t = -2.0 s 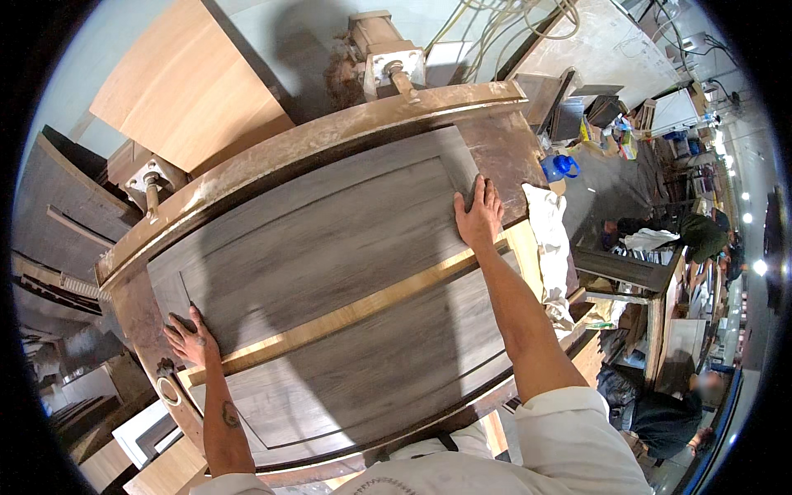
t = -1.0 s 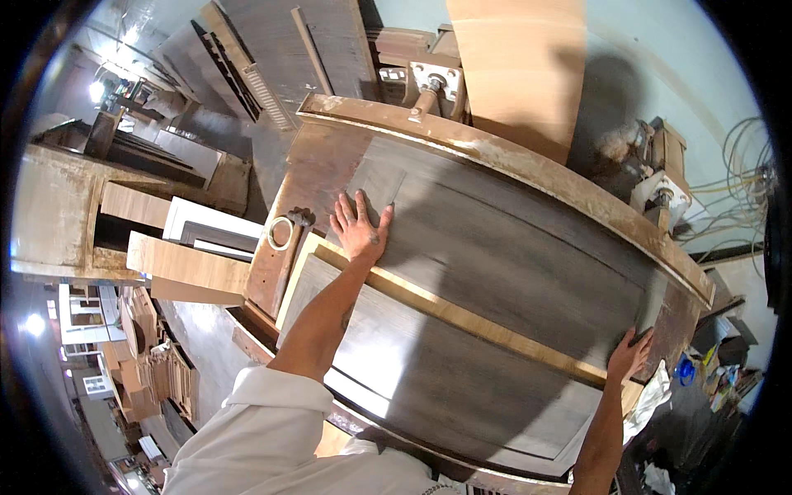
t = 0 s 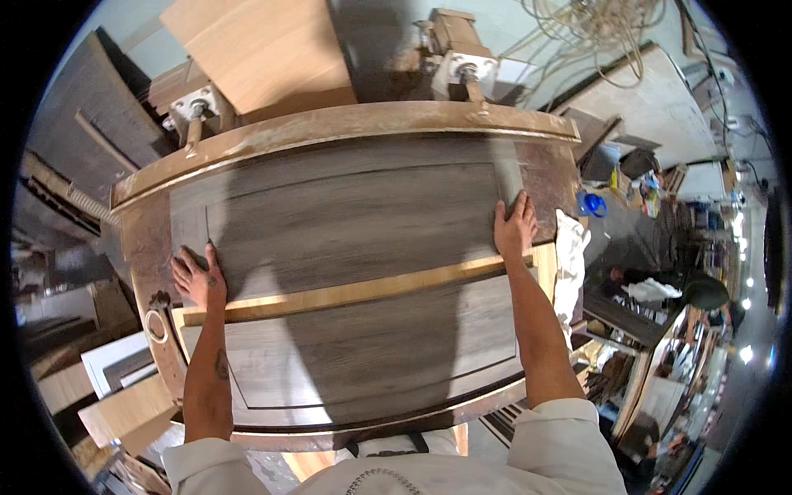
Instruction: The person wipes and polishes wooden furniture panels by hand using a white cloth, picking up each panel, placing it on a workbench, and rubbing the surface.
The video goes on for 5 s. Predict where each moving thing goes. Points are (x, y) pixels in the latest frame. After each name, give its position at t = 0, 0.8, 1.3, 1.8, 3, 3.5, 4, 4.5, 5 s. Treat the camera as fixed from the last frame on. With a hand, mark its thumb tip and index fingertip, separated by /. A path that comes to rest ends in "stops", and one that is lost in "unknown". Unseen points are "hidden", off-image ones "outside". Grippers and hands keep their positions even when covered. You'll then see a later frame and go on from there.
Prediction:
grey wooden door panel: (353, 217) (353, 217) (353, 217) (344, 221) (366, 319) (359, 303) (358, 294) (362, 292) (353, 289)
left hand: (210, 250)/(181, 251) (218, 244)/(186, 247) (190, 241)/(176, 248) (145, 236)/(158, 223) (181, 389)/(185, 369) (199, 399)/(208, 385) (224, 404)/(212, 397) (244, 393)/(221, 386) (236, 394)/(220, 386)
right hand: (503, 205)/(527, 194) (509, 203)/(530, 192) (509, 203)/(530, 193) (498, 150)/(510, 143) (562, 332)/(550, 318) (542, 323)/(547, 313) (532, 322)/(542, 312) (528, 325)/(550, 317) (534, 330)/(549, 317)

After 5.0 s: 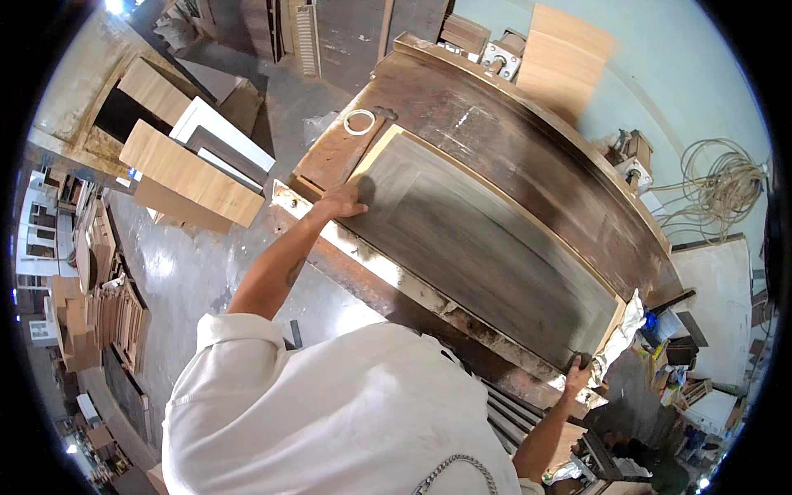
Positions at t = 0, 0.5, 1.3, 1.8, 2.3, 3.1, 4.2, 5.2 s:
grey wooden door panel: (480, 245) (485, 259) (446, 293) stops
grey wooden door panel: hidden hidden (490, 444) (490, 452) outside (557, 247) (522, 189) (514, 191)
left hand: (368, 215)/(352, 202) (356, 193)/(353, 181) (479, 406)/(472, 400) (495, 436)/(484, 427) outside/(526, 494) (507, 229)/(530, 241) (459, 122)/(427, 101) (448, 124)/(415, 107)
right hand: (579, 358)/(590, 360) (489, 409)/(493, 407) (491, 460)/(485, 449) (508, 479)/(510, 466) outside (576, 439)/(574, 434) (608, 260)/(622, 265) (608, 258)/(624, 265)

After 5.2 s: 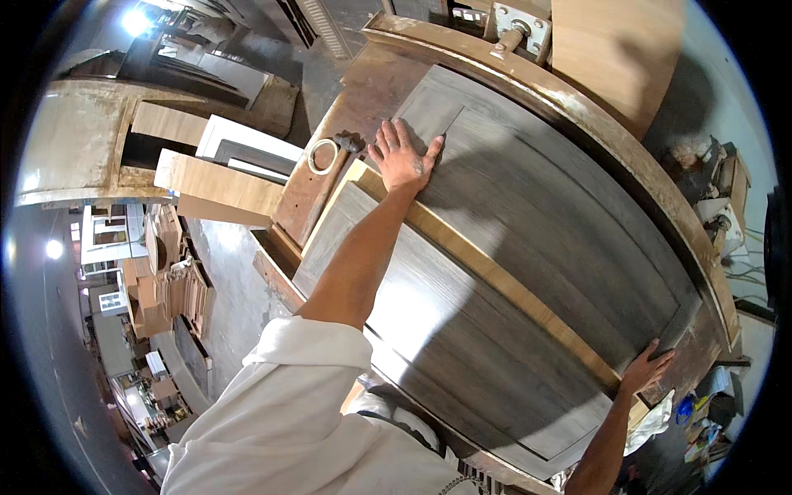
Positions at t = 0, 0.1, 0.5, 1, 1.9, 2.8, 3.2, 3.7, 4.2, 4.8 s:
grey wooden door panel: (551, 223) (551, 223) (551, 223) (551, 223) (551, 223) (546, 221) (556, 211) (485, 329) (494, 324) (502, 309)
left hand: (440, 142)/(395, 122) (442, 142)/(396, 121) (445, 142)/(398, 120) (442, 143)/(396, 122) (430, 138)/(389, 117) (432, 77)/(402, 72) (350, 51)/(356, 71) (260, 242)/(270, 211) (301, 258)/(304, 241) (312, 244)/(306, 229)

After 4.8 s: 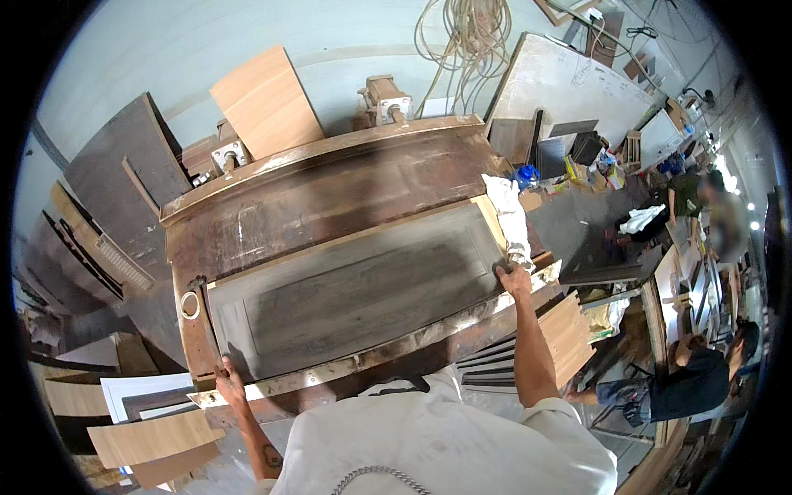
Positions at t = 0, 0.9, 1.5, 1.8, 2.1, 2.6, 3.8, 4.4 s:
grey wooden door panel: hidden hidden (569, 375) (603, 403) (539, 208) (345, 223) (336, 180) (319, 192)
left hand: (228, 358)/(220, 364) (474, 346)/(460, 348) (517, 382)/(509, 369) (510, 385)/(517, 343) (511, 333)/(527, 325) (313, 258)/(340, 243) (241, 249)/(209, 258) (247, 222)/(218, 234)
right hand: (500, 271)/(513, 270) (484, 403)/(485, 402) (572, 373)/(561, 365) (657, 389)/(649, 373) (610, 352)/(605, 279) (566, 239)/(583, 241) (438, 188)/(454, 175) (455, 191)/(452, 163)

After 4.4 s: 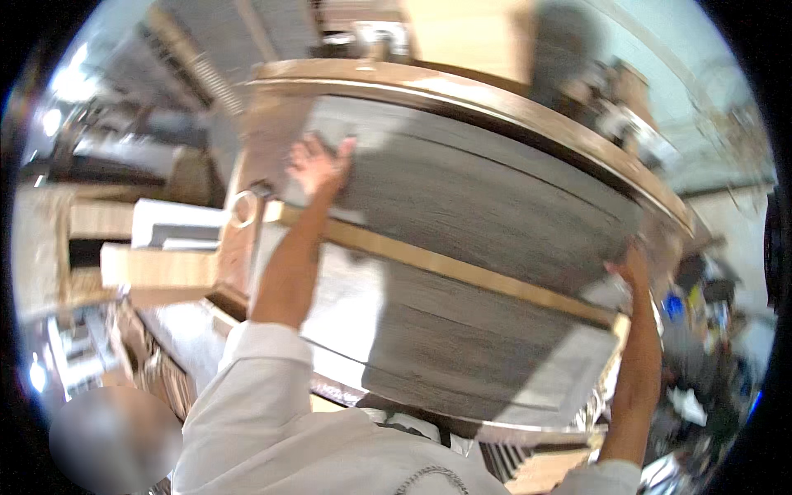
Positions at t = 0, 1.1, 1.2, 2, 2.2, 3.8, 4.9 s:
white cloth: (603, 386) (603, 386) (603, 386) (603, 386) (603, 386) (603, 386) (347, 387)
left hand: (350, 143)/(306, 137) (345, 148)/(304, 141) (338, 149)/(298, 142) (336, 147)/(296, 140) (338, 145)/(298, 138) (282, 213)/(290, 206) (333, 430)/(362, 400)
right hand: (609, 267)/(631, 233) (600, 265)/(631, 235) (596, 262)/(627, 231) (596, 259)/(625, 228) (599, 265)/(626, 234) (640, 357)/(644, 361) outside/(366, 487)

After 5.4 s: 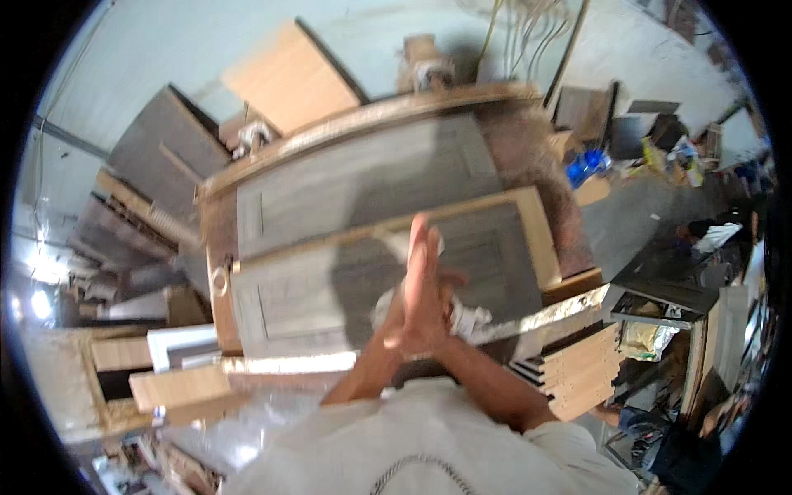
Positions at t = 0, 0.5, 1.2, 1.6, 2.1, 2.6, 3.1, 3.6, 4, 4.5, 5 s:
white cloth: (445, 303) (451, 190) (549, 177) (518, 172) (516, 172) (518, 173) (530, 166) (476, 196) (407, 234) (523, 309) (582, 266)
left hand: (407, 267)/(422, 237) (444, 128)/(486, 127) (443, 177)/(435, 163) (439, 184)/(434, 165) (440, 183)/(434, 164) (439, 183)/(434, 165) (438, 190)/(428, 177) (441, 215)/(408, 207) (366, 275)/(368, 254) (449, 361)/(466, 348) (261, 231)/(269, 238)
right hand: (383, 345)/(413, 249) (493, 219)/(502, 175) (555, 183)/(550, 173) (492, 186)/(509, 184) (486, 185)/(499, 186) (495, 188)/(499, 186) (533, 187)/(532, 178) (366, 261)/(344, 227) (373, 290)/(359, 231) (513, 322)/(525, 309) (579, 244)/(588, 247)

